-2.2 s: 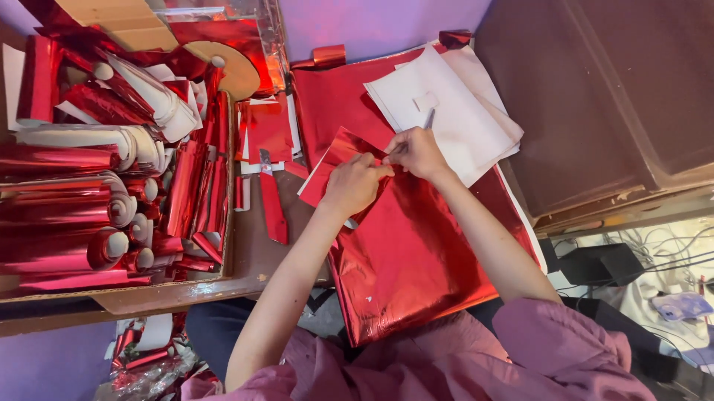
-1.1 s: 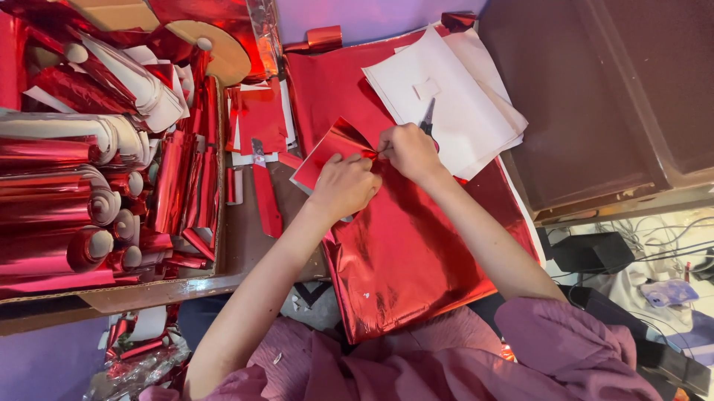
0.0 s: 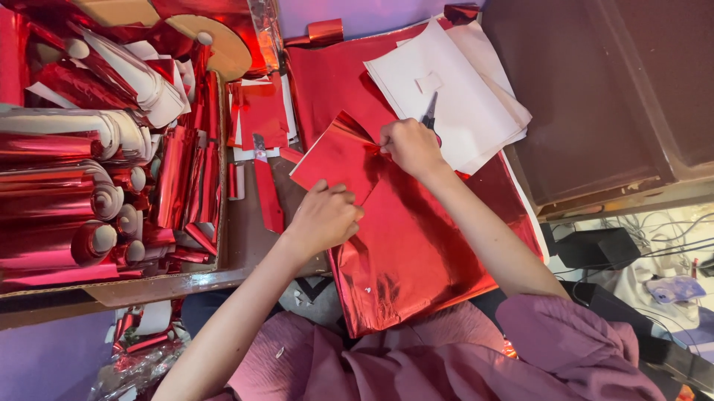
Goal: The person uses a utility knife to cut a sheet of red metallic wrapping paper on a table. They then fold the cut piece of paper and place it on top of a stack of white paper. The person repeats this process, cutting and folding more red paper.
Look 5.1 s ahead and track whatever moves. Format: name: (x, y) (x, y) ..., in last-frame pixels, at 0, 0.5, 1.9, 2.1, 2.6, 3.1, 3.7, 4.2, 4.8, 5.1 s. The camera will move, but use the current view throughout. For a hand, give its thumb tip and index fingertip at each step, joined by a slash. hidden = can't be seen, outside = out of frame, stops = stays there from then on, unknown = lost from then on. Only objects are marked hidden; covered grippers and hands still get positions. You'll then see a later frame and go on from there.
red utility knife: (266, 186) (266, 186) (266, 186) (266, 186) (266, 186) (263, 182) (297, 215) (293, 213) (265, 207) (295, 215)
red foil paper piece with white back: (338, 159) (360, 133) (363, 162) (364, 164) (372, 168) (370, 157) (375, 158) (373, 157) stops
left hand: (354, 224)/(350, 222) (288, 203)/(268, 179) (343, 143)/(347, 140) (346, 139)/(349, 138) (361, 131)/(362, 131) (280, 187)/(261, 163) (304, 219)/(311, 203) (303, 216)/(306, 202) (282, 210)/(283, 192) (308, 220)/(312, 204)
right hand: (387, 149)/(387, 152) (387, 167)/(387, 155) (366, 176)/(350, 165) (368, 175)/(351, 162) (364, 189)/(354, 159) (354, 173)/(350, 144) (347, 153)/(351, 136) (344, 153)/(350, 136) (343, 152)/(345, 127) (343, 152)/(345, 128)

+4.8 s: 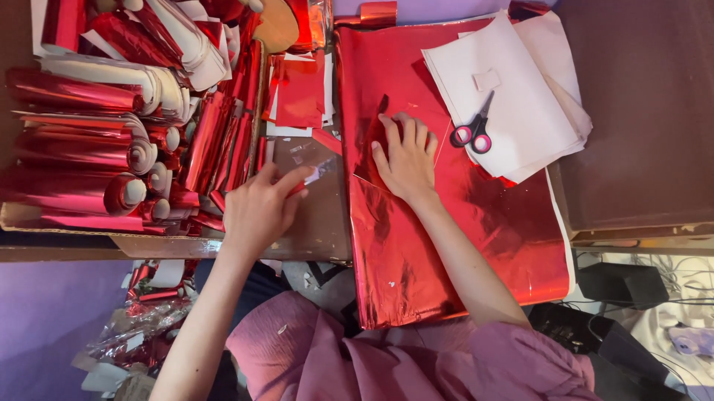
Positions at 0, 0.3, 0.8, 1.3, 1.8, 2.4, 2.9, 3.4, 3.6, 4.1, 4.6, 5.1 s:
red utility knife: (290, 189) (318, 203) (317, 198) (315, 190) (320, 187) (320, 186) (317, 186) (318, 182) (319, 178) (316, 177) (320, 166) (322, 162)
left hand: (306, 194)/(309, 176) (329, 208)/(336, 193) (327, 202)/(333, 187) (336, 192)/(339, 174) (340, 189)/(343, 170) (342, 186)/(345, 170) (341, 184)/(344, 168) (340, 181)/(344, 163) (341, 175)/(345, 157) (340, 175)/(344, 157) (342, 162)/(346, 143) (343, 160)/(346, 141)
right hand: (375, 144)/(381, 119) (375, 144)/(381, 120) (375, 144)/(381, 119) (368, 147)/(379, 113) (367, 154)/(375, 117) (359, 171)/(372, 119) (358, 180)/(370, 121) (356, 185)/(366, 123) (356, 185)/(363, 125) (356, 192)/(359, 127) stops

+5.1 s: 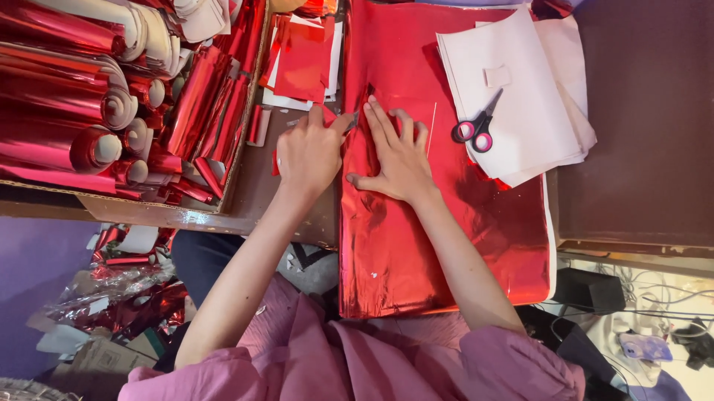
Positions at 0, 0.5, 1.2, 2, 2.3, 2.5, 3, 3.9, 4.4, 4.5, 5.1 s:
red utility knife: (320, 141) (326, 118) (279, 133) (274, 152) stops
red foil paper piece with white back: (393, 140) (391, 142) (381, 143) (477, 144) (444, 144) (411, 134) (409, 140) (412, 158) (395, 193) (393, 182) (395, 151)
left hand: (341, 141)/(347, 121) (344, 119)/(352, 100) (289, 139)/(298, 120) (452, 142)/(438, 107) (407, 142)/(395, 115) (394, 137)/(390, 95) (415, 140)/(401, 144) (390, 156)/(384, 133) (384, 195)/(384, 177) (382, 179)/(383, 167) (372, 146)/(368, 140)
right hand: (349, 180)/(367, 107) (348, 180)/(365, 108) (399, 129)/(405, 90) (569, 133)/(510, 109) (546, 119)/(472, 107) (431, 159)/(442, 123) (396, 182)/(451, 93) (425, 162)/(446, 130) (406, 196)/(408, 160) (407, 187)/(418, 141) (414, 155)/(418, 155)

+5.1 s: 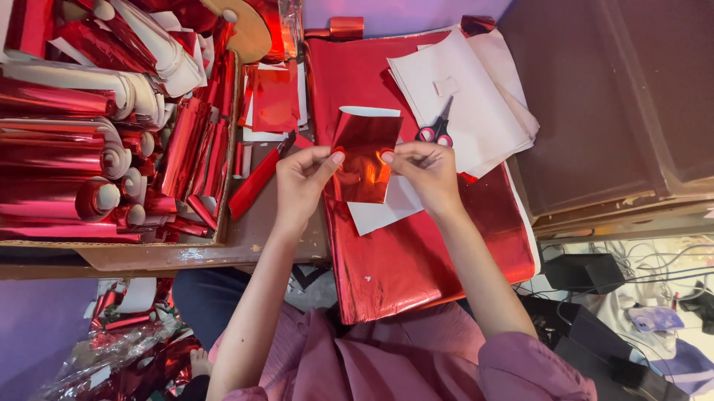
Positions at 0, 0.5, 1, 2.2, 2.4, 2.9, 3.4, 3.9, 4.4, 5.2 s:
red foil paper piece with white back: (365, 155) (360, 159) (345, 152) (371, 152) (372, 153) (371, 156) (365, 153) stops
white-backed foil paper half: (388, 203) (388, 203) (421, 194) (453, 188) stops
left hand: (344, 153)/(340, 150) (342, 163)/(333, 154) (324, 153)/(318, 145) (350, 148)/(343, 137) (350, 148)/(342, 138) (353, 147)/(343, 136) (345, 151)/(344, 149) (344, 128)/(343, 123) (343, 171)/(343, 168) (327, 152)/(326, 141)
right hand: (381, 155)/(386, 155) (376, 157)/(379, 156) (395, 186)/(394, 174) (376, 158)/(390, 126) (374, 159)/(373, 137) (360, 167)/(356, 144) (360, 166)/(356, 143) (361, 163)/(355, 138) (363, 164)/(355, 138) (359, 162)/(353, 146)

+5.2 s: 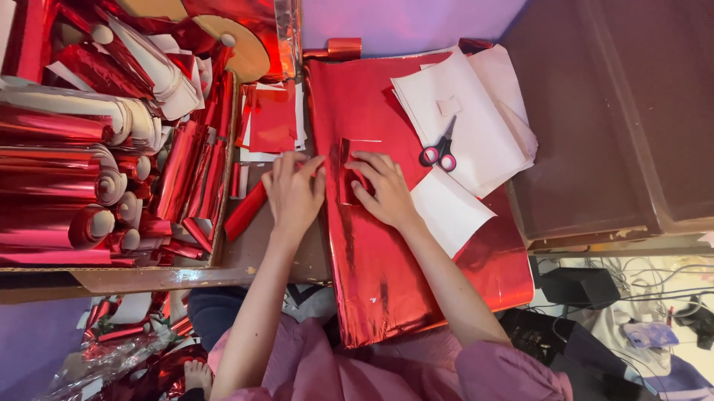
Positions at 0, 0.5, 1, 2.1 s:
red utility knife: (255, 199) (267, 196) (285, 216) (284, 217)
left hand: (321, 174)/(321, 163) (273, 192)/(280, 176) (310, 212)/(309, 199) (315, 206)/(317, 198)
right hand: (354, 185)/(348, 168) (340, 189)/(348, 160) (342, 182)/(346, 157) (333, 190)/(338, 154)

